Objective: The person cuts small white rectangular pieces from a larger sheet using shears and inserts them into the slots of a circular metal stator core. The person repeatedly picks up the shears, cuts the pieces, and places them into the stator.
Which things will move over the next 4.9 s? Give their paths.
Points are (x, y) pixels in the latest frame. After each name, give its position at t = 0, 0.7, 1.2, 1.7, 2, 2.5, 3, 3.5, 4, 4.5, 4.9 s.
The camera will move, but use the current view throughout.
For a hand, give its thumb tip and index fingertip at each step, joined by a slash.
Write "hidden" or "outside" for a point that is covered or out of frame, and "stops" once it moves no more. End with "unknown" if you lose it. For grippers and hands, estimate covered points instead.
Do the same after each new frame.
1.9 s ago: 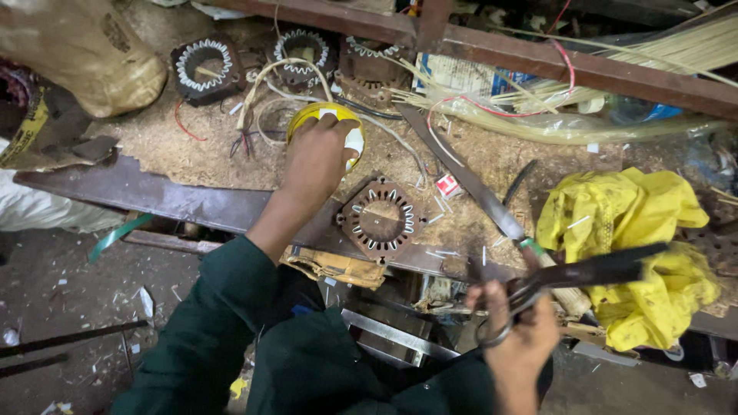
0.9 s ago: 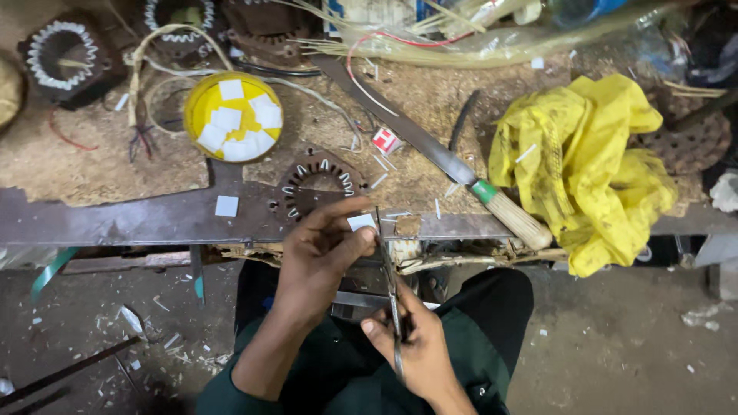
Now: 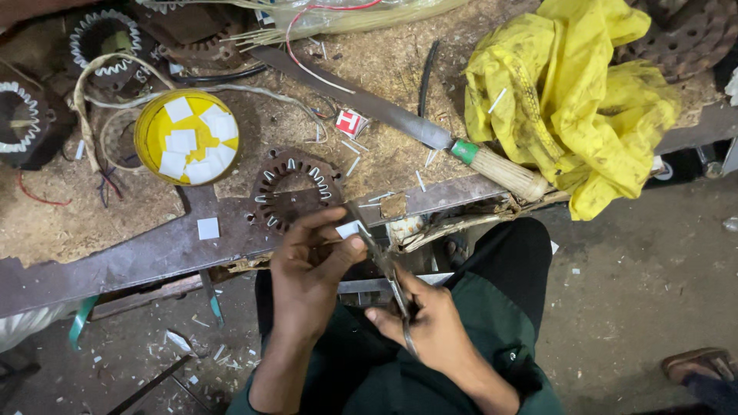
large metal shears: (385, 267) (379, 259) (391, 179) (372, 106) stops
rusty slotted stator core: (295, 194) (295, 194) (295, 194) (295, 194) (295, 194) (295, 194) (295, 194) (295, 194) (301, 193) (304, 210) (314, 209)
small white insulation piece: (351, 231) (357, 247) (337, 231) (355, 228) (369, 232) (370, 255) (360, 255) (340, 227) (341, 206) hidden hidden
left hand: (358, 243)/(344, 215) (348, 240)/(349, 229) (340, 241)/(335, 218) (344, 238)/(345, 219) (359, 242)/(359, 229) (349, 254)/(355, 243) (343, 262)/(346, 247) (321, 231)/(324, 211) (281, 178)/(259, 136) (292, 203)/(277, 182) (312, 218)/(308, 205)
right hand: (373, 315)/(381, 258) (373, 313)/(380, 260) (402, 244)/(407, 182) (375, 236)/(370, 221) (383, 237)/(377, 227) (386, 266)/(379, 240) (363, 272)/(359, 238) (344, 234)/(342, 214) (335, 210)/(336, 196) (340, 217)/(340, 205) (365, 233)/(359, 219)

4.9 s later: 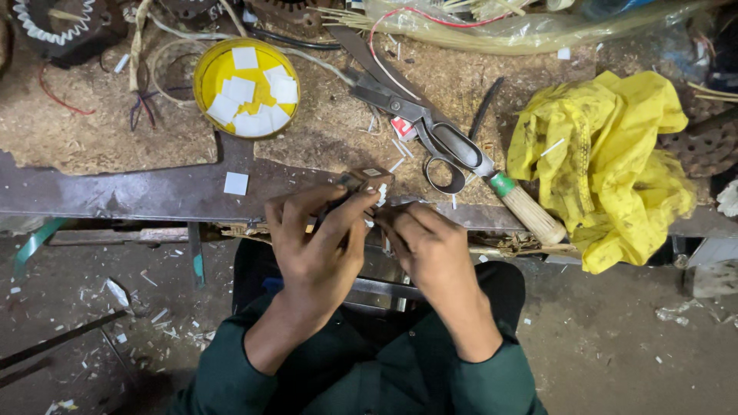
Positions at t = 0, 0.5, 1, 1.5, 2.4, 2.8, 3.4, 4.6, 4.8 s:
rusty slotted stator core: (353, 202) (354, 204) (355, 203) (354, 204) (351, 204) (353, 204) (374, 199) (386, 229) (390, 227)
left hand: (356, 210)/(368, 197) (358, 213)/(370, 201) (357, 218)/(370, 199) (352, 214)/(364, 196) (351, 209)/(359, 197) (353, 208)/(363, 197) (378, 211)/(408, 186) (351, 226)/(335, 186) (347, 218)/(335, 186)
right hand: (391, 237)/(392, 223) (398, 246)/(391, 221) (387, 236)/(391, 214) (389, 232)/(393, 214) (383, 224)/(386, 213) (384, 222)/(387, 211) (401, 221)/(432, 171) (382, 214)/(416, 160) (382, 213)/(417, 158)

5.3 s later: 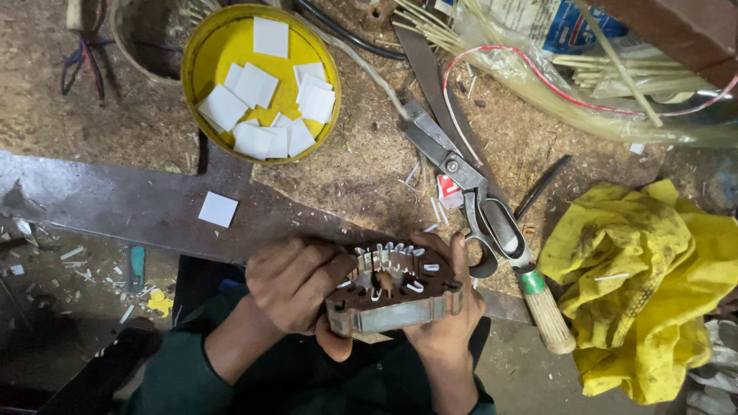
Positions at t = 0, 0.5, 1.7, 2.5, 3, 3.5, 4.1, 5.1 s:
rusty slotted stator core: (391, 288) (395, 289) (396, 283) (389, 271) (391, 262) (393, 261) (386, 258) (396, 260)
left hand: (363, 310)/(348, 252) (357, 296)/(351, 253) (360, 301)/(347, 249) (327, 253)/(344, 234) (365, 245)/(381, 225) (361, 249)/(381, 248) (369, 241)/(370, 244) (375, 252)/(387, 243)
right hand: (384, 274)/(462, 231) (384, 275)/(459, 236) (387, 274)/(453, 230) (392, 272)/(450, 222) (413, 281)/(431, 260) (423, 280)/(434, 265) stops

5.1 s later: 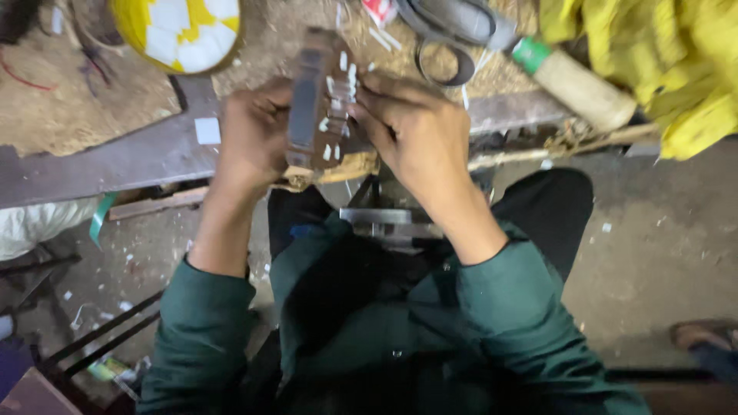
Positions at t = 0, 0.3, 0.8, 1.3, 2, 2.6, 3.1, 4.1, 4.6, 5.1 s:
large metal shears: (424, 12) (424, 12) (424, 12) (424, 12) (424, 12) (424, 12) (424, 12) (424, 12) (424, 12) outside
rusty slotted stator core: (319, 104) (302, 90) (302, 90) (302, 90) (302, 100) (296, 123) (302, 117) (285, 133) stops
small white insulation piece: hidden hidden hidden hidden hidden hidden hidden hidden (226, 96) (255, 164)
left hand: (319, 117)/(324, 103) (243, 106)/(250, 85) (218, 204)/(227, 193) (230, 230)/(230, 219) (279, 150)/(239, 109) (268, 125)/(254, 96) (304, 100)/(314, 70) (170, 47)/(164, 36) (212, 105)/(206, 78) (254, 170)/(253, 133)
right hand: (357, 110)/(361, 93) (381, 115)/(380, 93) (395, 76)/(398, 55) (376, 70)/(385, 14) (417, 60)/(410, 29) (398, 90)/(392, 65) (362, 155)/(356, 103) (425, 63)/(406, 34) (363, 93)/(351, 60) (412, 51)/outside

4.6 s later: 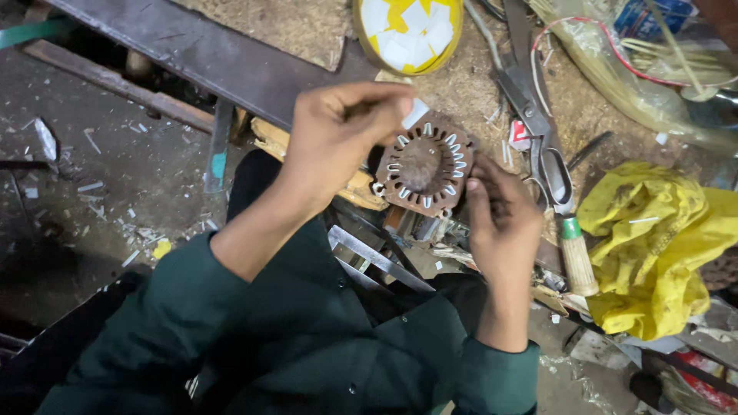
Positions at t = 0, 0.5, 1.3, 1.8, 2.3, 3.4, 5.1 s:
large metal shears: (540, 131) (532, 138) (408, 298) (405, 297) (414, 293) (514, 212) (558, 159)
small white insulation piece: (414, 112) (388, 172) (455, 255) (445, 254) (434, 252) (418, 253) hidden
left hand: (401, 109)/(409, 86) (392, 179)/(399, 148) (455, 267)/(455, 239) (443, 267)/(447, 237) (435, 268)/(438, 240) (418, 260)/(419, 239) (463, 227)/(469, 216)
right hand: (479, 184)/(489, 158) (526, 187)/(555, 157) (372, 336)/(409, 292) (384, 318)/(406, 286) (394, 316)/(422, 283) (490, 271)/(534, 231) (456, 277)/(463, 259)

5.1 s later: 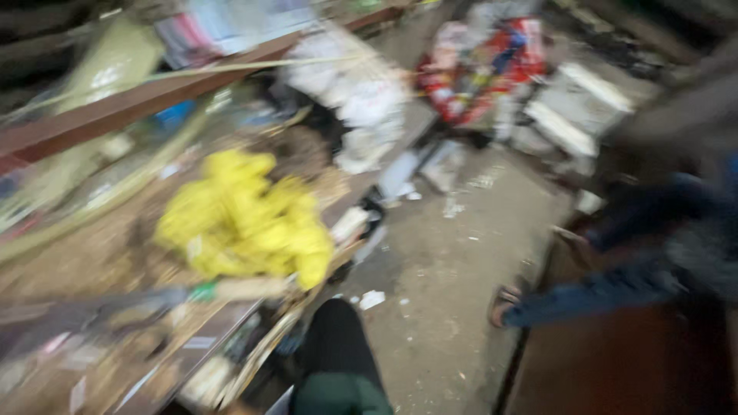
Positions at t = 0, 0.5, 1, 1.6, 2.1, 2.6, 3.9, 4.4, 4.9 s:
rusty slotted stator core: outside outside outside outside outside outside (107, 410) (173, 414) outside
small white insulation piece: hidden outside (144, 399) (177, 385) (178, 388) (179, 392) (187, 397) hidden hidden
left hand: (205, 364)/(200, 352) outside outside outside/(105, 402) outside/(121, 402) outside/(121, 406) (139, 413)/(123, 402) outside/(181, 409) outside
right hand: outside outside (145, 409)/(132, 396) (196, 392)/(187, 380) (225, 384)/(194, 380) (206, 393)/(189, 382) (204, 388)/(193, 378) (228, 386)/(201, 351) (235, 395)/(216, 355)

